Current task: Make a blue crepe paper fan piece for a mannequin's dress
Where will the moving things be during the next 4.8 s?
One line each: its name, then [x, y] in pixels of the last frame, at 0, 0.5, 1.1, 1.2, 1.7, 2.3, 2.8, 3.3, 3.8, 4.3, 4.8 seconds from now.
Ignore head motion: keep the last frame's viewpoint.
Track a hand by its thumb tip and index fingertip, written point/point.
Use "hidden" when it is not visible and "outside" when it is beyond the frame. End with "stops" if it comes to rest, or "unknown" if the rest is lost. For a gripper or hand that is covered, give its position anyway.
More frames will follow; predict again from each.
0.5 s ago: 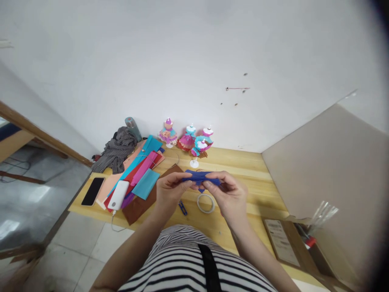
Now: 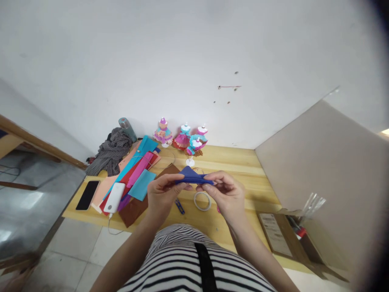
blue crepe paper piece: [193, 178] [194, 179] [195, 179] [195, 180] [196, 182] [197, 179] [193, 178] [192, 178] [194, 178] [187, 173] [184, 166]
left hand: [187, 184]/[184, 178] [185, 184]/[181, 179] [185, 184]/[182, 181] [185, 183]/[182, 180] [185, 185]/[182, 181] [184, 184]/[184, 177] [180, 180]/[184, 176] [181, 176]/[183, 175] [180, 174]/[180, 172] [180, 171]/[173, 167] [188, 172]/[183, 178]
right hand: [202, 184]/[205, 181] [206, 185]/[207, 182] [207, 183]/[212, 184] [207, 183]/[211, 183] [209, 185]/[215, 185] [209, 184]/[213, 185] [206, 180]/[202, 176] [205, 176]/[201, 177] [203, 173]/[199, 174] [199, 174]/[197, 174] [194, 176]/[188, 176]

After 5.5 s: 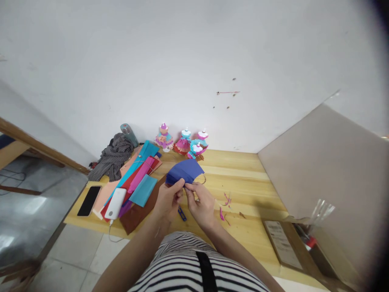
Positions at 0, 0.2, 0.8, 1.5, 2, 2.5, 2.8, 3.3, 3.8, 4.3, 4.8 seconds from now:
blue crepe paper piece: [184, 172] [185, 172] [184, 173] [182, 177] [183, 182] [187, 190] [189, 189] [191, 185] [193, 186] [195, 182] [199, 182]
left hand: [187, 180]/[179, 187] [187, 180]/[179, 188] [184, 183]/[181, 187] [185, 192]/[179, 192] [180, 191]/[171, 176] [190, 199]/[185, 188] [194, 199]/[188, 190] [194, 195]/[187, 190] [193, 191]/[186, 187] [191, 192]/[188, 185] [193, 192]/[192, 179]
right hand: [189, 188]/[183, 188] [189, 188]/[183, 188] [190, 187]/[185, 187] [188, 190]/[186, 189] [191, 190]/[189, 189] [197, 192]/[195, 192] [203, 191]/[199, 192] [202, 200]/[199, 185] [198, 194]/[198, 186] [204, 190]/[204, 187] [206, 190]/[210, 189]

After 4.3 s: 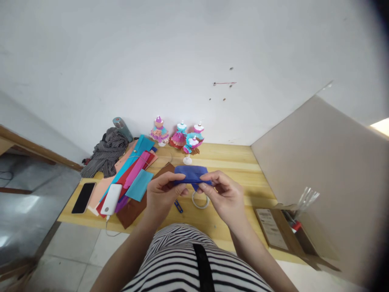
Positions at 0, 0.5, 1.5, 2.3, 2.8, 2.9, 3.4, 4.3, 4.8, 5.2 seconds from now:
left hand: [188, 186]/[184, 179] [189, 186]/[188, 173] [189, 186]/[186, 182] [190, 187]/[187, 183] [184, 181]/[186, 176] [183, 181]/[186, 176] [181, 179]/[179, 178] [184, 182]/[180, 182] stops
right hand: [200, 183]/[200, 181] [203, 184]/[206, 183] [208, 186]/[209, 184] [209, 186]/[214, 186] [203, 181]/[202, 175] [203, 180]/[202, 174] [202, 180]/[201, 177] [205, 183]/[204, 178] [209, 183]/[208, 183] [208, 185]/[208, 187]

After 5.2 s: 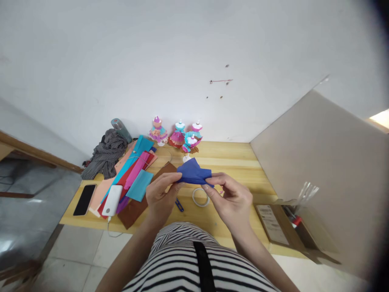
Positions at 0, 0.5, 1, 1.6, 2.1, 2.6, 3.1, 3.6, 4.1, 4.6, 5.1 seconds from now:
blue crepe paper piece: [193, 173] [194, 176] [194, 173] [193, 175] [190, 175] [192, 177] [194, 177] [194, 182] [191, 185] [189, 186] [193, 186]
left hand: [182, 182]/[182, 175] [183, 181]/[184, 180] [184, 184]/[184, 182] [184, 182]/[185, 176] [181, 180]/[184, 177] [182, 182]/[180, 181] [182, 187]/[180, 187] [182, 189]/[180, 188] [181, 184]/[186, 178] [182, 181]/[184, 179] [180, 179]/[180, 178]
right hand: [206, 184]/[206, 185] [206, 184]/[206, 187] [207, 186]/[209, 187] [205, 183]/[202, 176] [204, 180]/[201, 179] [203, 182]/[204, 183] [206, 187]/[208, 189] [205, 189]/[210, 190] [206, 184]/[201, 179] [204, 179]/[199, 179] [202, 177]/[198, 176]

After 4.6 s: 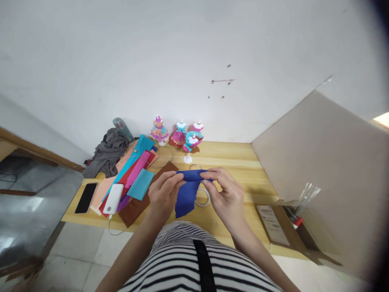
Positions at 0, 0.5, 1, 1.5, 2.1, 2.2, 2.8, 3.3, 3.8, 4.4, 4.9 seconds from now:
blue crepe paper piece: [190, 184] [194, 185] [191, 180] [193, 181] [193, 181] [193, 181] [194, 182] [193, 181] [192, 176] [192, 178] [191, 175]
left hand: [183, 180]/[185, 178] [181, 178]/[181, 176] [183, 181]/[179, 179] [184, 185]/[179, 185] [187, 183]/[179, 182] [187, 183]/[179, 183] [185, 186]/[180, 185] [184, 183]/[185, 177] [182, 182]/[185, 179] [180, 181]/[178, 179] [181, 182]/[179, 182]
right hand: [205, 178]/[200, 177] [203, 176]/[199, 175] [203, 181]/[205, 179] [205, 184]/[208, 186] [204, 184]/[206, 183] [204, 184]/[206, 183] [207, 186]/[209, 186] [206, 184]/[203, 177] [205, 180]/[201, 179] [202, 181]/[204, 181] [203, 183]/[204, 183]

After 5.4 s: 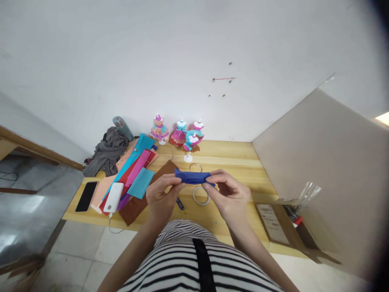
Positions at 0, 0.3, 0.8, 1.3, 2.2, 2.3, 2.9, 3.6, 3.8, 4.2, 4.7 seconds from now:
blue crepe paper piece: [194, 178] [193, 177] [190, 180] [191, 177] [190, 182] [191, 183] [190, 183] [183, 184] [184, 184] [185, 183] [181, 180]
left hand: [183, 183]/[181, 182] [182, 181]/[183, 177] [181, 180]/[182, 177] [181, 181]/[180, 180] [182, 180]/[183, 175] [182, 180]/[183, 175] [179, 175]/[180, 177] [175, 177]/[176, 179] [177, 181]/[177, 182] [182, 192]/[177, 161] [179, 183]/[182, 180]
right hand: [205, 183]/[206, 183] [205, 181]/[200, 176] [204, 178]/[199, 177] [203, 181]/[206, 182] [204, 180]/[199, 174] [204, 179]/[198, 174] [199, 175]/[196, 175] [180, 177]/[180, 179] [182, 180]/[183, 180] [186, 179]/[187, 181] [178, 179]/[179, 181]

